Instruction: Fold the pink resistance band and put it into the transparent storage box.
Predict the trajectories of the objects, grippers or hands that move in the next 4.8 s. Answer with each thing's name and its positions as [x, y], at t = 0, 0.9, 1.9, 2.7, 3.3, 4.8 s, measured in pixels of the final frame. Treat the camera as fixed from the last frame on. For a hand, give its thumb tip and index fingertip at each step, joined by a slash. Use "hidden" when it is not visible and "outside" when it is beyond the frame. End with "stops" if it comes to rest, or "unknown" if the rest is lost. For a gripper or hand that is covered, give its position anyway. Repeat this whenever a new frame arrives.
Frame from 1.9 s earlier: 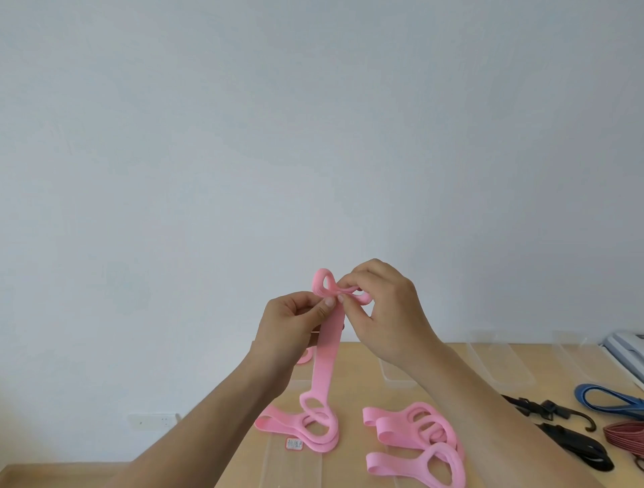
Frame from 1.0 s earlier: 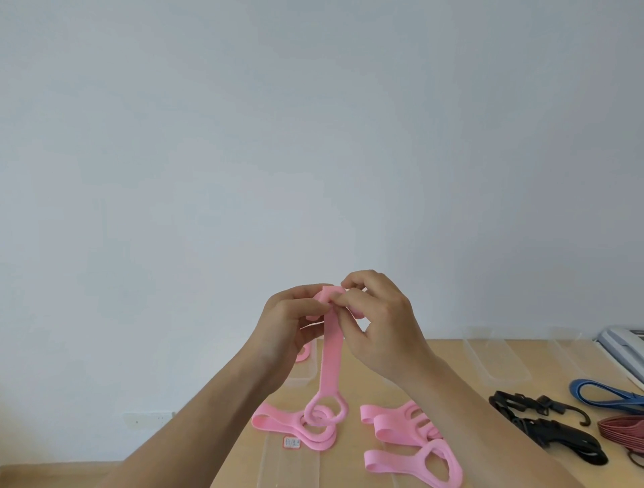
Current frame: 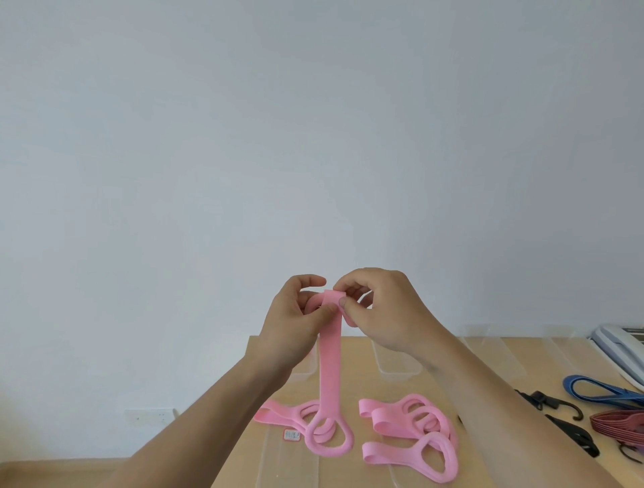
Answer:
pink resistance band: [330, 352] [319, 347] [332, 334] [332, 329] [337, 328] [336, 325]
left hand: [338, 306]/[327, 282] [338, 301]/[336, 314] [338, 293]/[351, 304] [333, 304]/[348, 309] [333, 300]/[346, 311] [336, 302]/[351, 297]
right hand: [345, 298]/[334, 299] [346, 294]/[341, 293] [359, 288]/[348, 279] [346, 290]/[335, 293] [346, 284]/[345, 284] [352, 284]/[333, 286]

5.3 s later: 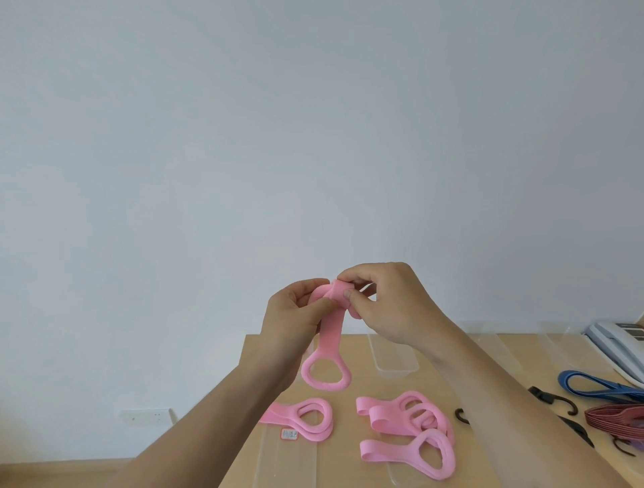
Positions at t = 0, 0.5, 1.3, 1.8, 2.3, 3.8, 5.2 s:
pink resistance band: [331, 324] [332, 324] [330, 320] [330, 319] [335, 324] [339, 308] [344, 305]
left hand: [338, 305]/[337, 290] [336, 300]/[340, 310] [319, 305]/[338, 303] [323, 297]/[338, 298] [333, 299]/[345, 306] [330, 288]/[351, 305] [339, 292]/[350, 304]
right hand: [347, 289]/[335, 289] [353, 286]/[342, 287] [343, 295]/[332, 289] [347, 293]/[338, 283] [349, 294]/[339, 297] [351, 302]/[335, 292] [356, 291]/[342, 287]

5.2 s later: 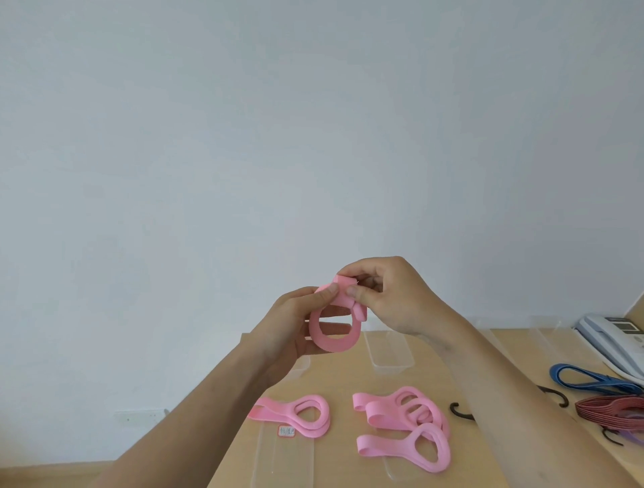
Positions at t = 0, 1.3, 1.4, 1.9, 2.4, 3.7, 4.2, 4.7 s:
pink resistance band: [340, 301] [284, 355] [282, 365] [292, 363] [285, 353] [295, 354] stops
pink resistance band: [288, 413] [288, 413] [288, 413] [288, 413] [288, 413] [289, 410] [276, 376] [284, 343]
left hand: [335, 288]/[346, 300] [270, 367]/[285, 352] [266, 377]/[281, 361] [250, 343]/[251, 346] [266, 348]/[265, 350] [257, 401]/[261, 392] [264, 377]/[265, 357] [289, 330]/[292, 322]
right hand: [352, 287]/[338, 283] [274, 379]/[271, 353] [273, 380]/[271, 362] [291, 365]/[287, 349] [285, 346]/[285, 344] [325, 405]/[331, 407] [293, 353]/[294, 354] [305, 279]/[299, 279]

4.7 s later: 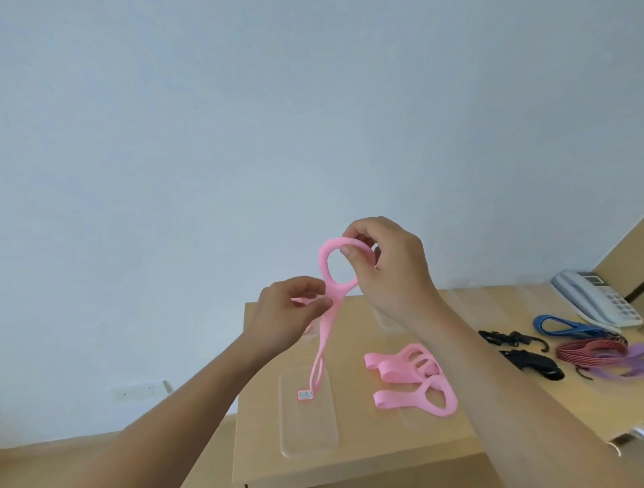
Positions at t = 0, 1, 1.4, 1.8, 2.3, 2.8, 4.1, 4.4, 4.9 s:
pink resistance band: [328, 312] [376, 290] [376, 291] [376, 285] [388, 300] [387, 290] [383, 288] [379, 287] [381, 281]
left hand: [326, 299]/[328, 290] [375, 250]/[382, 259] [370, 251]/[387, 244] [373, 247]/[387, 247] [359, 258]/[389, 254] [378, 242]/[393, 240] [381, 251]/[368, 239] [385, 247]/[387, 267] [377, 255]/[393, 258]
right hand: [351, 246]/[346, 246] [394, 241]/[381, 241] [391, 244]/[383, 230] [388, 238]/[385, 235] [397, 235]/[391, 238] [395, 241]/[391, 247] [394, 242]/[389, 242] [398, 236]/[391, 238] [398, 238]/[392, 233]

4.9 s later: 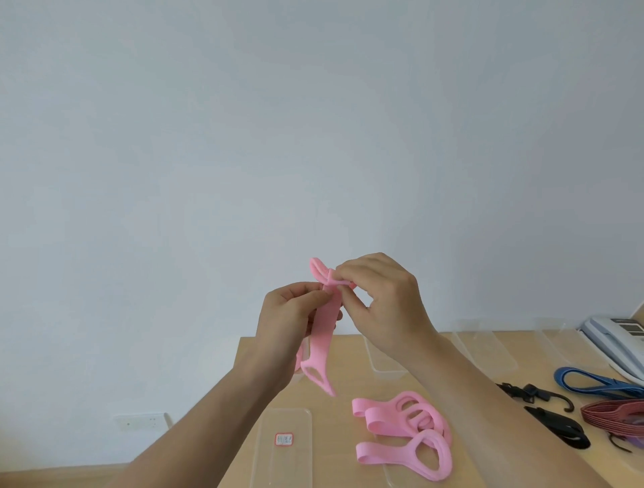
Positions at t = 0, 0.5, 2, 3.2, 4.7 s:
left hand: [325, 295]/[340, 299] [319, 290]/[334, 297] [318, 293]/[331, 300] [303, 274]/[334, 286] [328, 294]/[335, 307]
right hand: [346, 279]/[338, 274] [343, 281]/[331, 277] [332, 284]/[330, 285] [341, 287]/[323, 279] [346, 285]/[338, 282]

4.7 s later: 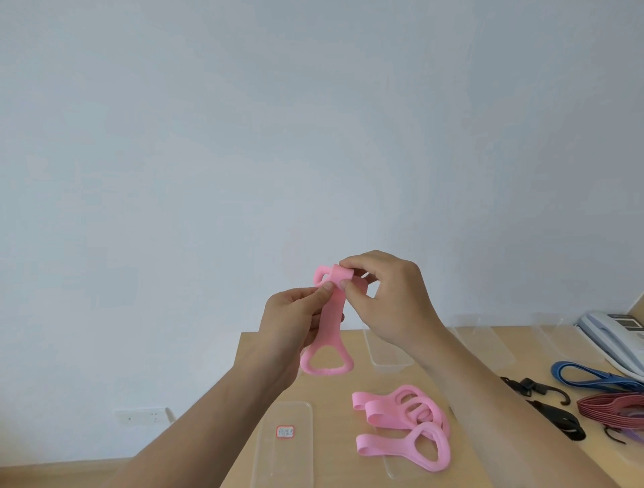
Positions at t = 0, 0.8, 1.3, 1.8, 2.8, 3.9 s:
pink resistance band: [331, 313] [326, 305] [326, 302] [335, 299] [329, 292] [309, 335]
left hand: [329, 287]/[336, 300] [320, 286]/[334, 290] [322, 288]/[330, 297] [327, 290]/[337, 302] [325, 278]/[350, 292] [313, 339]/[326, 335]
right hand: [348, 278]/[339, 275] [343, 287]/[329, 277] [341, 272]/[331, 261] [345, 274]/[334, 272] [342, 286]/[328, 280] [322, 328]/[309, 327]

